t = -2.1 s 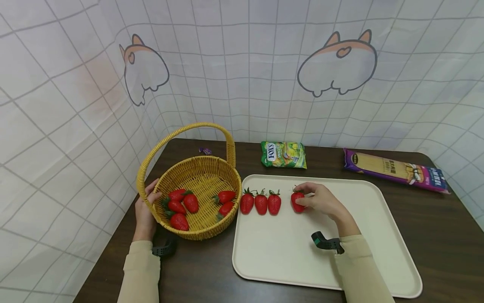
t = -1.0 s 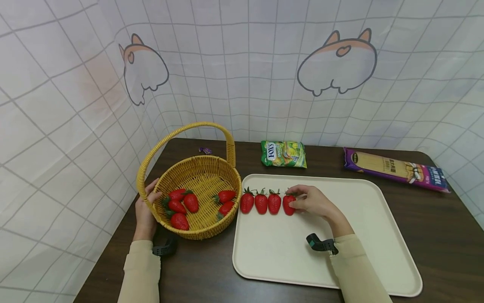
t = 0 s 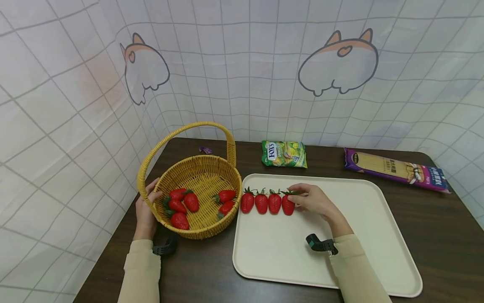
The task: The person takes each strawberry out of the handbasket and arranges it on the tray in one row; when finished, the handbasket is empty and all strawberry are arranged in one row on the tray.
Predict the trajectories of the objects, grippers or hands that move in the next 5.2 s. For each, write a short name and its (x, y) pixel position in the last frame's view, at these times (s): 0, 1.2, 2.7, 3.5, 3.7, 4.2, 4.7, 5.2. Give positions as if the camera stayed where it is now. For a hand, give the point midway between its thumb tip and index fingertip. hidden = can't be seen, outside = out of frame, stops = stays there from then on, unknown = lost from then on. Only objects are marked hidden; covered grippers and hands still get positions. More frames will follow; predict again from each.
red strawberry: (179, 221) (179, 221) (179, 221) (177, 223) (177, 223) (180, 220) (185, 213) (201, 204)
right hand: (286, 193) (214, 191) (180, 213) (177, 218) (177, 219) (179, 214) (183, 202) (198, 197)

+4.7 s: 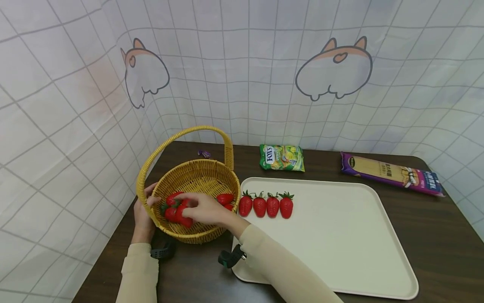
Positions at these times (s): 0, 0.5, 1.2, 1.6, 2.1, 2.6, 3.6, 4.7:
red strawberry: (184, 215) (199, 207) (238, 199) (266, 194) (298, 186) (317, 191) (314, 206) (301, 208)
right hand: (182, 204) (197, 200) (232, 189) (260, 187) (293, 179) (311, 184) (308, 198) (299, 201)

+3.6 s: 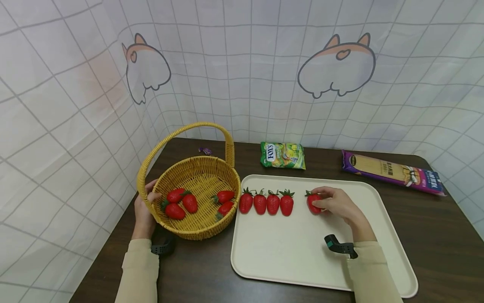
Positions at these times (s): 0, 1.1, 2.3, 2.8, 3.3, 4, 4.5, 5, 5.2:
red strawberry: (315, 204) (302, 206) stops
red strawberry: (225, 196) (225, 196) (225, 196) (225, 196) (225, 196) (225, 196) (225, 196) (224, 205) (222, 207)
right hand: (309, 196) (300, 199) (305, 189) (285, 181) (234, 179) (205, 188) (207, 190) (210, 203) (210, 206)

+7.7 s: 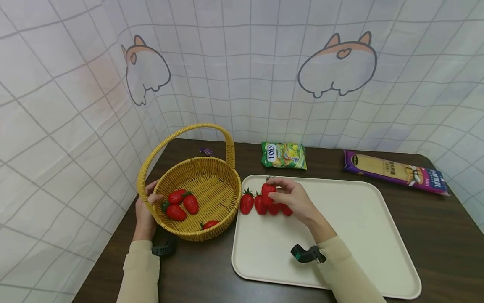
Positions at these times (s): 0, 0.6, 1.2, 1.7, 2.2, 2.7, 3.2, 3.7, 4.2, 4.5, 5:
red strawberry: (268, 194) (305, 187) (320, 196) (323, 204) (319, 208) (317, 208) stops
right hand: (267, 186) (302, 180) (316, 189) (317, 195) (316, 200) (314, 200) (313, 200) (319, 187) (290, 186) (269, 188) (215, 192)

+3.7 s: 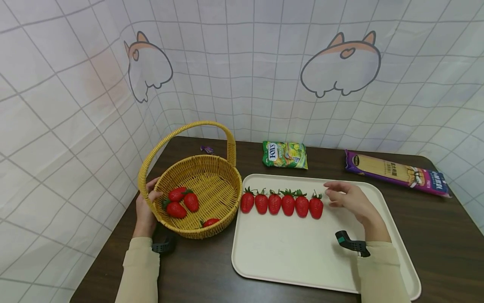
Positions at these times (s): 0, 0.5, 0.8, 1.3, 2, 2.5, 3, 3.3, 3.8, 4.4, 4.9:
red strawberry: (211, 222) (211, 222) (211, 222) (211, 222) (211, 222) (211, 222) (204, 224) (203, 222) (199, 207) (208, 192) (223, 186)
right hand: (320, 187) (291, 185) (269, 187) (216, 190) (198, 213) (199, 216) (201, 221) (201, 222) (193, 203) (203, 187) (220, 180)

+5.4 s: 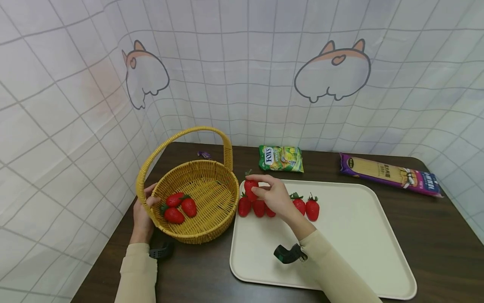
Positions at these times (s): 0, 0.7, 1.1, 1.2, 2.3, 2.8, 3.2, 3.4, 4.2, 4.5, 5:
red strawberry: (252, 189) (293, 188) (316, 185) (319, 185) (341, 203) (339, 210) (334, 211) (332, 211) (328, 211) stops
right hand: (249, 182) (290, 180) (312, 177) (315, 177) (336, 195) (333, 201) (329, 203) (328, 203) (324, 202) stops

